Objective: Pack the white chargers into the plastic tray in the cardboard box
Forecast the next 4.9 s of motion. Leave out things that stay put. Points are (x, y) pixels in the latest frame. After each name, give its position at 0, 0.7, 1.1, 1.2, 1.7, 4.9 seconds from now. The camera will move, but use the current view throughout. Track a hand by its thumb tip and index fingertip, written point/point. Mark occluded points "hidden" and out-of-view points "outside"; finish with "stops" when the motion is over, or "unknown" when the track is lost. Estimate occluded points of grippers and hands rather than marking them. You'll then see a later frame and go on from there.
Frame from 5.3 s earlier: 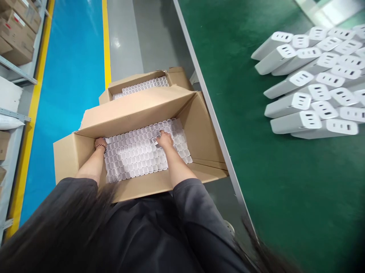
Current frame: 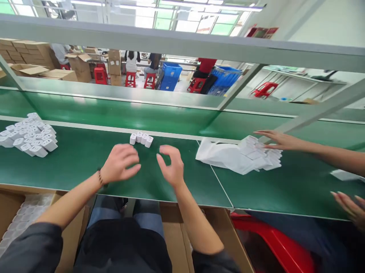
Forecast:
small group of white chargers: (141, 140) (144, 148) (112, 149) (90, 151) (53, 144) hidden

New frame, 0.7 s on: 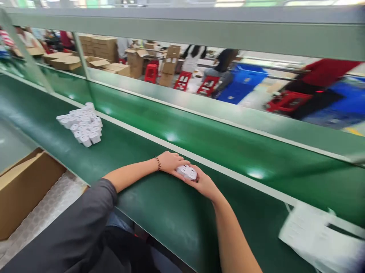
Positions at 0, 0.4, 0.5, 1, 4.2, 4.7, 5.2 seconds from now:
small group of white chargers: (186, 172) (147, 158) (124, 151) (95, 133) hidden hidden hidden
left hand: (182, 176)/(187, 163) (143, 164)/(143, 153) (123, 157)/(122, 146) (94, 137)/(92, 132) unknown
right hand: (181, 177)/(183, 167) (143, 165)/(146, 155) (125, 157)/(124, 147) (98, 140)/(99, 124) outside unknown

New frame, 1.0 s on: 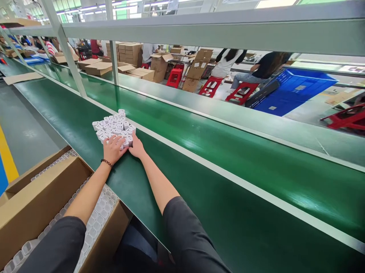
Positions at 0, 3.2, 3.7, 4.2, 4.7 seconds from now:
right hand: (130, 148)/(132, 131) outside unknown

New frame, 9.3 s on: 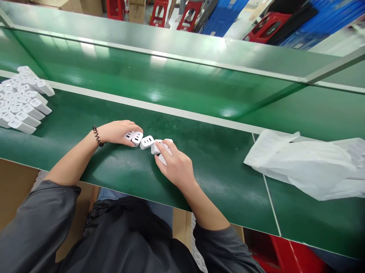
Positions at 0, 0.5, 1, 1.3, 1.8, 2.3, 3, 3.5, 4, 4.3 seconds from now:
row of white chargers: (137, 138) (133, 142) (138, 141) (139, 141) (146, 145) (149, 146) (146, 146) (145, 151) (145, 152) (139, 146)
white charger: (165, 152) (166, 153) (184, 147) (181, 149) (180, 151) (188, 151) (174, 152) (174, 158) stops
white charger: hidden hidden (159, 146) (159, 146) (157, 147) (157, 147) (157, 147) (155, 153) stops
white charger: (157, 147) (158, 147) (170, 146) (170, 146) (170, 146) (168, 147) (167, 147) (166, 155) (164, 158) (165, 158)
left hand: (135, 145)/(140, 134) (130, 147)/(140, 142) (124, 142)/(146, 138) (135, 155)/(150, 128) (150, 159)/(159, 136) (155, 154)/(160, 140) (155, 155)/(159, 139) (155, 159)/(157, 146) (153, 164)/(159, 146) (137, 159)/(148, 133)
right hand: (159, 153)/(156, 143) (161, 153)/(157, 142) (178, 150)/(178, 130) (176, 152)/(171, 136) (175, 158)/(171, 139) (183, 155)/(182, 133) (173, 151)/(167, 140) (175, 155)/(166, 150) (177, 157)/(166, 150) (182, 153)/(169, 143)

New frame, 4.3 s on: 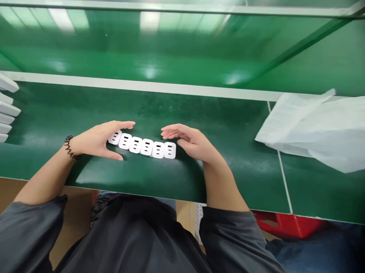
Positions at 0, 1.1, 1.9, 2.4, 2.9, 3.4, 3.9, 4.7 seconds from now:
row of white chargers: (125, 141) (117, 140) (124, 141) stops
white charger: (170, 150) (156, 151) (164, 150) (169, 149) (171, 145) (160, 122) (132, 106) (132, 106)
white charger: (147, 147) (137, 146) (147, 146) (147, 145) (147, 145) (147, 145) (147, 144) (155, 118)
white charger: (159, 149) (147, 148) (158, 150) stops
left hand: (125, 157)/(134, 123) (125, 152)/(133, 128) (132, 153)/(134, 127) (134, 155)/(137, 128) (134, 154)/(137, 128) (131, 153)/(135, 126) (129, 154)/(133, 124) (121, 151)/(129, 123)
right hand: (178, 140)/(162, 132) (145, 155)/(142, 138) (145, 155)/(143, 137) (159, 161)/(157, 129) (170, 151)/(164, 132) (157, 127)/(156, 111) (142, 152)/(145, 140) (153, 125)/(157, 107)

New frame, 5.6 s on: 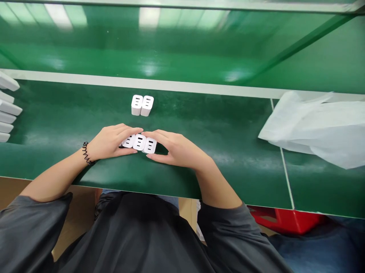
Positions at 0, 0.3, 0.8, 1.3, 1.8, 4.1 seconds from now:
row of white chargers: (130, 141) (130, 142) (131, 142) (135, 144) (120, 140) (127, 192)
white charger: (150, 146) (150, 146) (152, 144) (147, 145) (129, 118) (159, 167)
left hand: (138, 150)/(141, 132) (139, 151)/(141, 134) (142, 157)/(140, 131) (145, 153)/(143, 133) (116, 116)/(133, 123) (148, 208)/(136, 170)
right hand: (149, 154)/(141, 136) (149, 152)/(141, 136) (148, 154)/(142, 133) (143, 151)/(142, 115) (138, 151)/(143, 123) (144, 197)/(150, 166)

